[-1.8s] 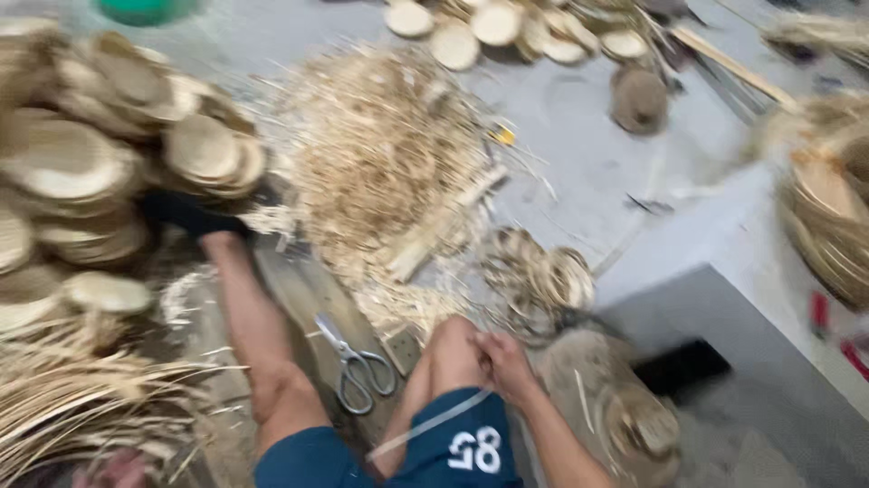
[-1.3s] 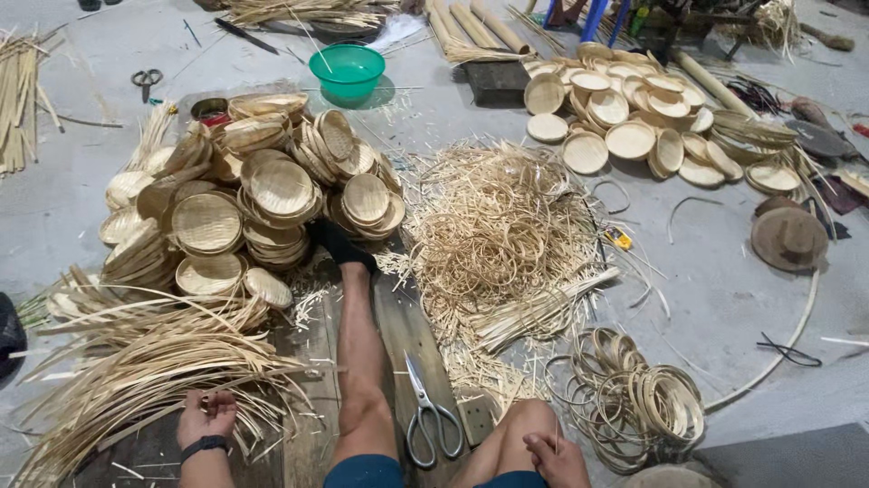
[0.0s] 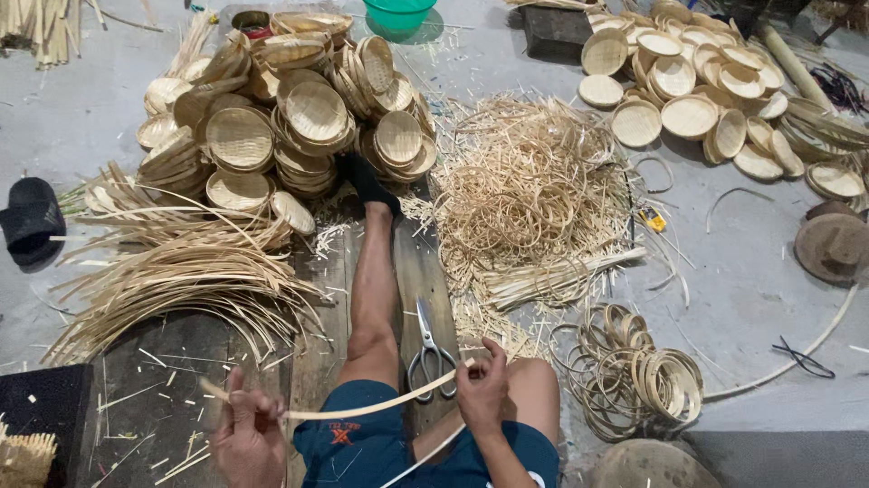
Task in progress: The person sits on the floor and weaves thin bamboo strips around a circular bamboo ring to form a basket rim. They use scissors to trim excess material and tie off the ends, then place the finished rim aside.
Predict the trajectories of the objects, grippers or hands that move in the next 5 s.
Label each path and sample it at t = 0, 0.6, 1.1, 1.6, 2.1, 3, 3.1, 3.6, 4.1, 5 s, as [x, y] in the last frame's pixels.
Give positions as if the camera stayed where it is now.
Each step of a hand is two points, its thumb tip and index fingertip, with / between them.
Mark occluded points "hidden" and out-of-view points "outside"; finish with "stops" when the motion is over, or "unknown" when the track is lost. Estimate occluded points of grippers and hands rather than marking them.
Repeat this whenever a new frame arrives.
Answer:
wide bamboo rim strip: [346, 412] [363, 468] [365, 466] [375, 464] [393, 415] [406, 448] [406, 447] [363, 457] [346, 437] [362, 452]
thin bamboo binding strip: [428, 455] [411, 461] [411, 471] [414, 462] [440, 431] [485, 376] [486, 378] [497, 434] [476, 419] [396, 419]
left hand: [232, 403]/[251, 380] [272, 419]/[292, 431] [299, 431]/[287, 457] [288, 404]/[304, 413] [383, 192]/[398, 193] [397, 184]/[410, 191] [393, 191]/[406, 199] [252, 387]/[260, 413] [298, 411]/[307, 423] [370, 428]/[361, 450]
right hand: [462, 364]/[480, 342] [428, 370]/[430, 394] [412, 380]/[430, 403] [463, 343]/[458, 360] outside [476, 360]/[458, 372] [465, 362]/[455, 384] [420, 379]/[429, 402] [381, 387]/[378, 373] [379, 430]/[376, 419]

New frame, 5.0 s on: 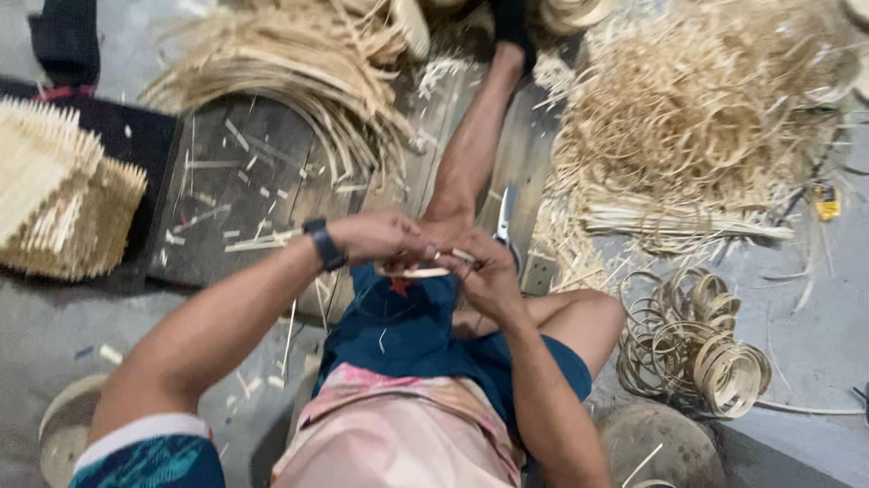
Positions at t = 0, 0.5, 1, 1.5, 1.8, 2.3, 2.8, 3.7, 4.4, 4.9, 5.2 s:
wide bamboo rim strip: [418, 270] [437, 231] [457, 205] [462, 210] [465, 211] [485, 244] [470, 212] [464, 172] [516, 257] [488, 190] [528, 252]
thin bamboo binding strip: [462, 256] [467, 246] [472, 235] [471, 238] [463, 244] [460, 242] [467, 220] [481, 177] [496, 258] [429, 259] [506, 258]
left hand: [431, 251]/[416, 265] [420, 207]/[436, 220] [440, 231]/[451, 234] [445, 236]/[456, 240] [445, 239]/[454, 241] [457, 256]/[463, 266] [457, 255]/[466, 253] [460, 213]/[465, 208] [487, 271]/[486, 281] [469, 213]/[470, 219] [497, 264]/[486, 277]
right hand: [441, 259]/[442, 247] [531, 236]/[491, 236] [484, 252]/[483, 245] [480, 249]/[482, 251] [475, 254]/[477, 256] [466, 235]/[465, 235] [466, 237]/[468, 232] [476, 225]/[481, 209] [475, 212]/[474, 225] [485, 250]/[482, 244] [503, 212]/[500, 219]

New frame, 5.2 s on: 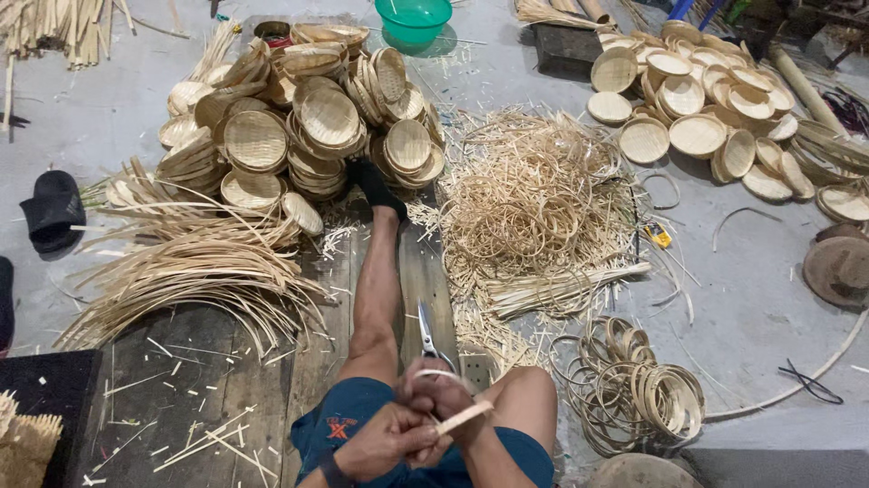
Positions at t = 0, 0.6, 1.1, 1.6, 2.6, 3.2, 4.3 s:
wide bamboo rim strip: [451, 404] [410, 371] [389, 399] [428, 426] [390, 428] [402, 443] [380, 369]
thin bamboo binding strip: [434, 418] [399, 437] [393, 464] [399, 405] [351, 369] [310, 400] [371, 419]
left hand: [427, 426]/[424, 445] [390, 386]/[397, 374] [384, 379]/[386, 368] [389, 416]/[389, 411] [392, 402]/[396, 401] [394, 398]/[392, 412] [374, 381]/[362, 382]
right hand: [417, 377]/[417, 384] [401, 412]/[399, 408] [406, 389]/[405, 378] [409, 383]/[407, 384] [410, 392]/[412, 390] [408, 404]/[409, 397] [429, 378]/[421, 374]

